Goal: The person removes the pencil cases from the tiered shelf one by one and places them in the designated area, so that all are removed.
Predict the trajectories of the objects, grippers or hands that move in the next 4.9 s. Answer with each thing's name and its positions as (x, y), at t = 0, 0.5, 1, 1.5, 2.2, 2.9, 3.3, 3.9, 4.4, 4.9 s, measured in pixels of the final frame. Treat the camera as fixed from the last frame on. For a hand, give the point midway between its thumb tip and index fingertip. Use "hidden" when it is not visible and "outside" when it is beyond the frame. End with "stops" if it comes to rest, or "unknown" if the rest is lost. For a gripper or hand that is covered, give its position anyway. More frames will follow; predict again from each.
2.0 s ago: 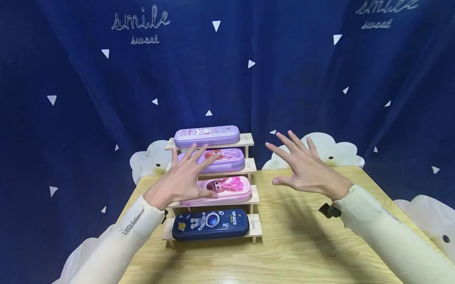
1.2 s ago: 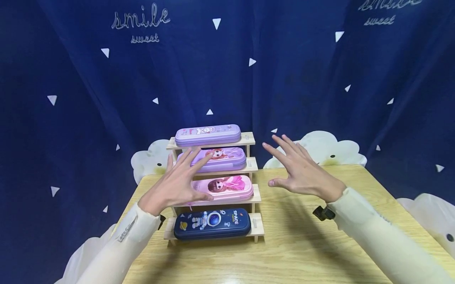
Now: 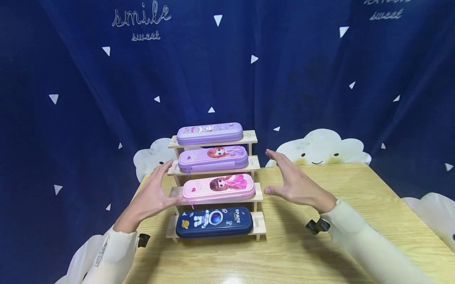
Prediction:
navy astronaut pencil case: (214, 221) (214, 221) (214, 221) (214, 221) (214, 221) (212, 223) (211, 224) (210, 229) (212, 220) (232, 188)
left hand: (181, 180) (171, 187) (179, 192) (182, 195) stops
right hand: (266, 169) (266, 178) (258, 194) (249, 207) (237, 220) (229, 222) (228, 223) (230, 229) (234, 221) (254, 189)

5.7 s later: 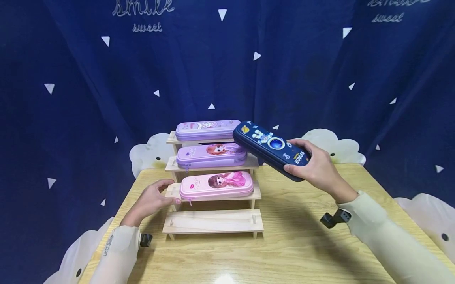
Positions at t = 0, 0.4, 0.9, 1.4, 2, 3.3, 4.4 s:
navy astronaut pencil case: (272, 149) (288, 144) (294, 153) (278, 173) (274, 182) (271, 188) (273, 192)
right hand: (288, 154) (302, 149) (305, 159) (289, 177) (282, 188) (280, 193) (292, 133)

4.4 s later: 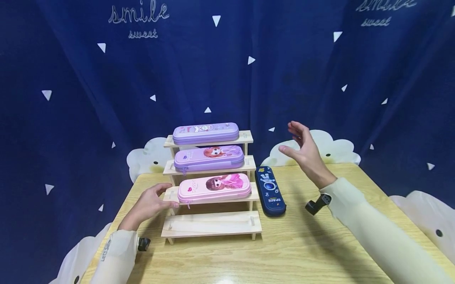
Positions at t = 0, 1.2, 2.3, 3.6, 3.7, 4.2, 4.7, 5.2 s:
pink princess pencil case: (215, 188) (214, 188) (212, 191) (214, 189) (216, 187) (235, 161) (263, 139) (289, 130)
right hand: (287, 134) (237, 184) (231, 189) (234, 189) (236, 186) (255, 162) (280, 142) (304, 135)

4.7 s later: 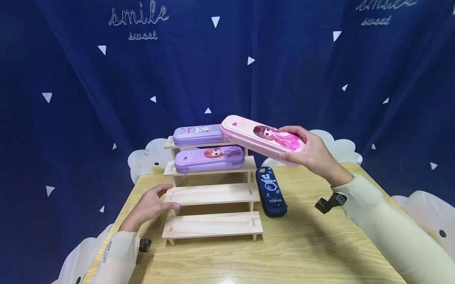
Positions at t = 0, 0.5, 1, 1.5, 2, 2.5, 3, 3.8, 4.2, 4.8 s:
pink princess pencil case: (263, 140) (290, 132) (306, 139) (309, 163) (304, 173) (299, 182) (294, 185) (290, 189) stops
right hand: (280, 142) (304, 136) (318, 143) (316, 166) (309, 178) (305, 185) (300, 190) (302, 175) (306, 138) (253, 123)

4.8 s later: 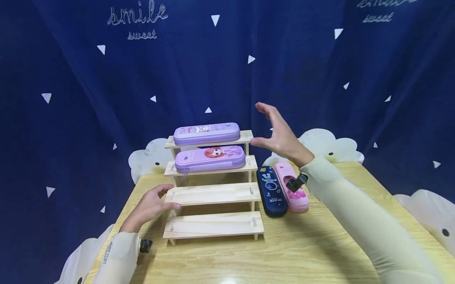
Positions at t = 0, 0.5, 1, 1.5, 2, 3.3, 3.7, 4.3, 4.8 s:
purple princess pencil case: (210, 159) (210, 159) (210, 160) (209, 161) (210, 162) (213, 166) (220, 158) (230, 143) (268, 116)
right hand: (254, 122) (226, 152) (229, 153) (227, 156) (228, 159) (229, 165) (238, 158) (250, 143) (286, 121)

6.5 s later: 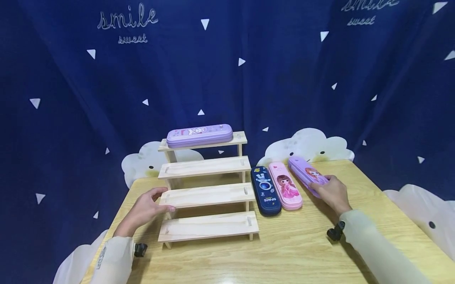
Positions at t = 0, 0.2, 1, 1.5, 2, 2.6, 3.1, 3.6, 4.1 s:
purple princess pencil case: (309, 176) (308, 178) (304, 183) (300, 173) stops
right hand: (319, 180) (317, 184) (314, 186) (312, 163) (287, 99) (226, 118) (219, 128) (215, 132) (211, 139)

